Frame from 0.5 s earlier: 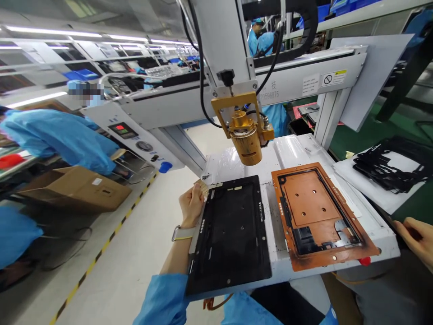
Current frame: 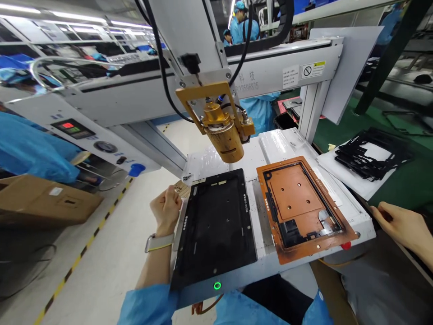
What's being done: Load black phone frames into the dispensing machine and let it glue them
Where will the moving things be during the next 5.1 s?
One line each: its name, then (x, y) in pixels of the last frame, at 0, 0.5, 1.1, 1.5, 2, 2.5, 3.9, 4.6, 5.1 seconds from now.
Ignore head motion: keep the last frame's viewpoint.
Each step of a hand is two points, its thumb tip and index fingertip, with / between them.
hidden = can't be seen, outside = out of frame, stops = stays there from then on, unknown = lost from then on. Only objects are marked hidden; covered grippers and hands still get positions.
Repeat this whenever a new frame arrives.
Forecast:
orange hinged fixture lid: (302, 207) (302, 207) (288, 199) (284, 202) (268, 202) (276, 203) (268, 180) hidden hidden
black plastic phone frame: (302, 206) (302, 206) (302, 206) (302, 206) (298, 207) (364, 227) outside outside outside
left hand: (175, 184)/(170, 203) (285, 199)/(267, 211) (338, 174)/(325, 181) (319, 165)/(289, 182) (282, 166)/(265, 185) (294, 163)/(279, 183) (320, 244)/(342, 265) unknown
right hand: (374, 211)/(389, 220) (372, 209)/(384, 219) (369, 208)/(378, 218) (375, 220)/(370, 227) (316, 238)/(317, 240) (385, 286)/(357, 272) (429, 307)/(390, 287) outside outside

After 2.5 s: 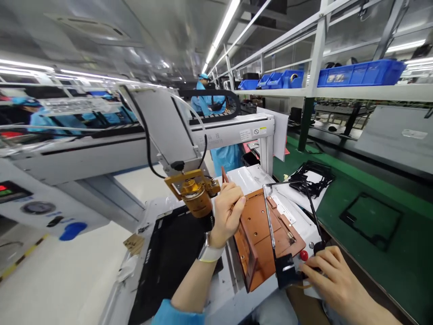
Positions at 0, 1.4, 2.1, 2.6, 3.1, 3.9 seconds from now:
orange hinged fixture lid: (239, 230) (234, 212) hidden hidden (229, 212) (244, 215)
black plastic phone frame: (294, 230) (322, 231) (417, 231) outside stops
black plastic phone frame: (371, 219) (371, 219) (371, 219) (371, 219) (364, 210) (264, 230)
left hand: (242, 195)/(235, 211) (255, 242)/(269, 251) unknown
right hand: (316, 270)/(301, 269) (341, 276)/(322, 272) (404, 240)/(411, 244) (386, 218)/(388, 218) (353, 228)/(352, 227) (297, 240)/(288, 235)

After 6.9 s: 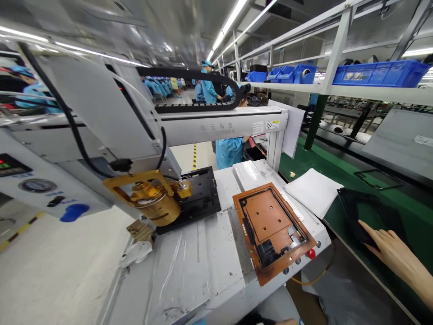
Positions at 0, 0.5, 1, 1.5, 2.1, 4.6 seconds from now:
stack of black phone frames: (371, 218) (342, 209) stops

